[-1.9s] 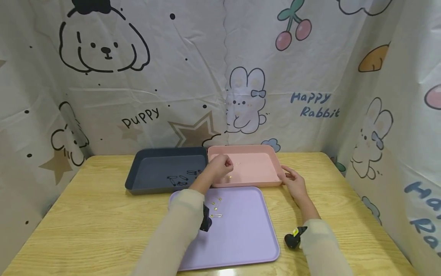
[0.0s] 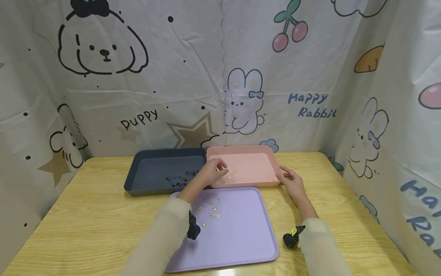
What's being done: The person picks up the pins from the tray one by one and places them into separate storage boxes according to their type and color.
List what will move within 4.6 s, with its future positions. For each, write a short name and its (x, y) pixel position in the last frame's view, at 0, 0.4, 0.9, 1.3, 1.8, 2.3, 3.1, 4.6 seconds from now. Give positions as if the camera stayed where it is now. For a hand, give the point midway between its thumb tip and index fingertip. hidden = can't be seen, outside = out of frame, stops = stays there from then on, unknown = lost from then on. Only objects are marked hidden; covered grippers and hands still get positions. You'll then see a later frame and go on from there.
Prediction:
gold safety pin: (202, 222) (202, 222) (202, 222) (202, 222) (204, 221) (205, 218) (221, 173) (240, 170)
left hand: (226, 168) (220, 174) (209, 186) (201, 209) (198, 217) (197, 213) (214, 176) (233, 173)

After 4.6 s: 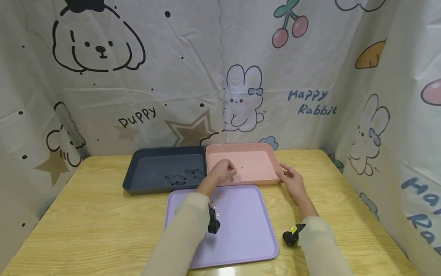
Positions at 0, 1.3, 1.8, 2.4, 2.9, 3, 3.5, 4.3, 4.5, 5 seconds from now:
gold safety pin: (239, 168) (238, 178) stops
gold safety pin: (198, 208) (198, 208) (198, 208) (198, 208) (198, 208) (198, 208) (199, 210) (206, 185) (212, 172) (223, 160)
left hand: (233, 171) (224, 168) (214, 177) (203, 197) (194, 210) (193, 210) (193, 208) (201, 187) (207, 177) (217, 166)

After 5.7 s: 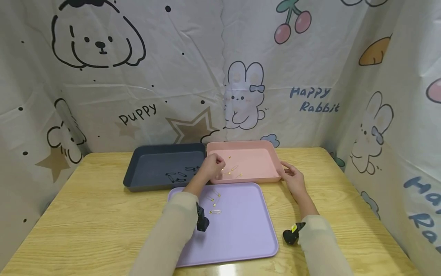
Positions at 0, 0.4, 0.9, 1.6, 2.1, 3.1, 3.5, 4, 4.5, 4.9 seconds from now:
gold safety pin: (227, 159) (227, 158) (226, 169) stops
gold safety pin: (215, 212) (215, 212) (215, 212) (215, 212) (215, 212) (215, 212) (216, 213) (217, 213) (217, 195) (222, 179)
left hand: (222, 163) (222, 164) (223, 158) (219, 163) (213, 172) (210, 206) (211, 211) (209, 210) (211, 192) (217, 181)

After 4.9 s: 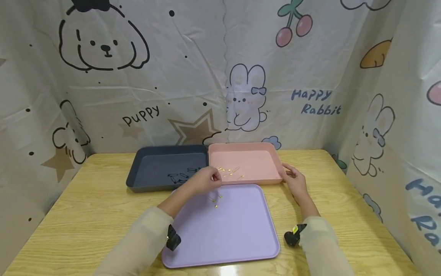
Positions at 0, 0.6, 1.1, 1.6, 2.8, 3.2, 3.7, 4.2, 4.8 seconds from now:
gold safety pin: (224, 180) (229, 171) (235, 167) (238, 167) (237, 167) (235, 166) stops
left hand: (218, 182) (224, 172) (230, 167) (233, 169) (232, 166) (231, 161) (230, 160) (226, 166) (218, 175)

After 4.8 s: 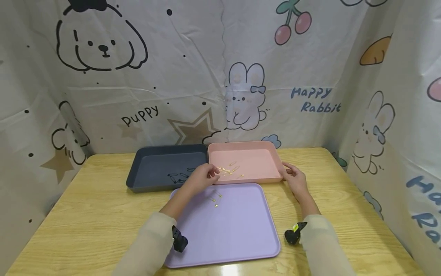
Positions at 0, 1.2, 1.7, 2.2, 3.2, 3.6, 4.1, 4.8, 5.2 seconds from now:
gold safety pin: (212, 199) (212, 199) (212, 199) (211, 199) (229, 174) (238, 169) (235, 168) (236, 168) (234, 177)
left hand: (218, 175) (208, 194) (206, 197) (205, 198) (223, 176) (231, 172) (228, 171) (230, 170) (231, 167)

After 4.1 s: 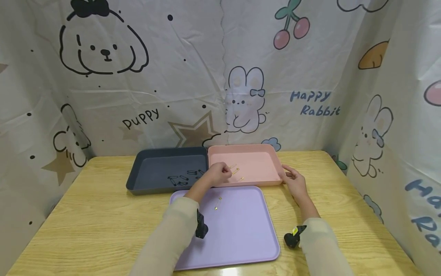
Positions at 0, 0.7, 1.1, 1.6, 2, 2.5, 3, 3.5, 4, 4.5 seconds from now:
gold safety pin: (235, 170) (235, 170) (234, 179) stops
gold safety pin: (216, 205) (216, 205) (216, 205) (216, 205) (216, 205) (216, 205) (216, 205) (216, 204) (219, 206) (218, 183)
left hand: (228, 173) (230, 173) (231, 170) (224, 173) (220, 177) (215, 189) (214, 204) (213, 205) (213, 205) (213, 183)

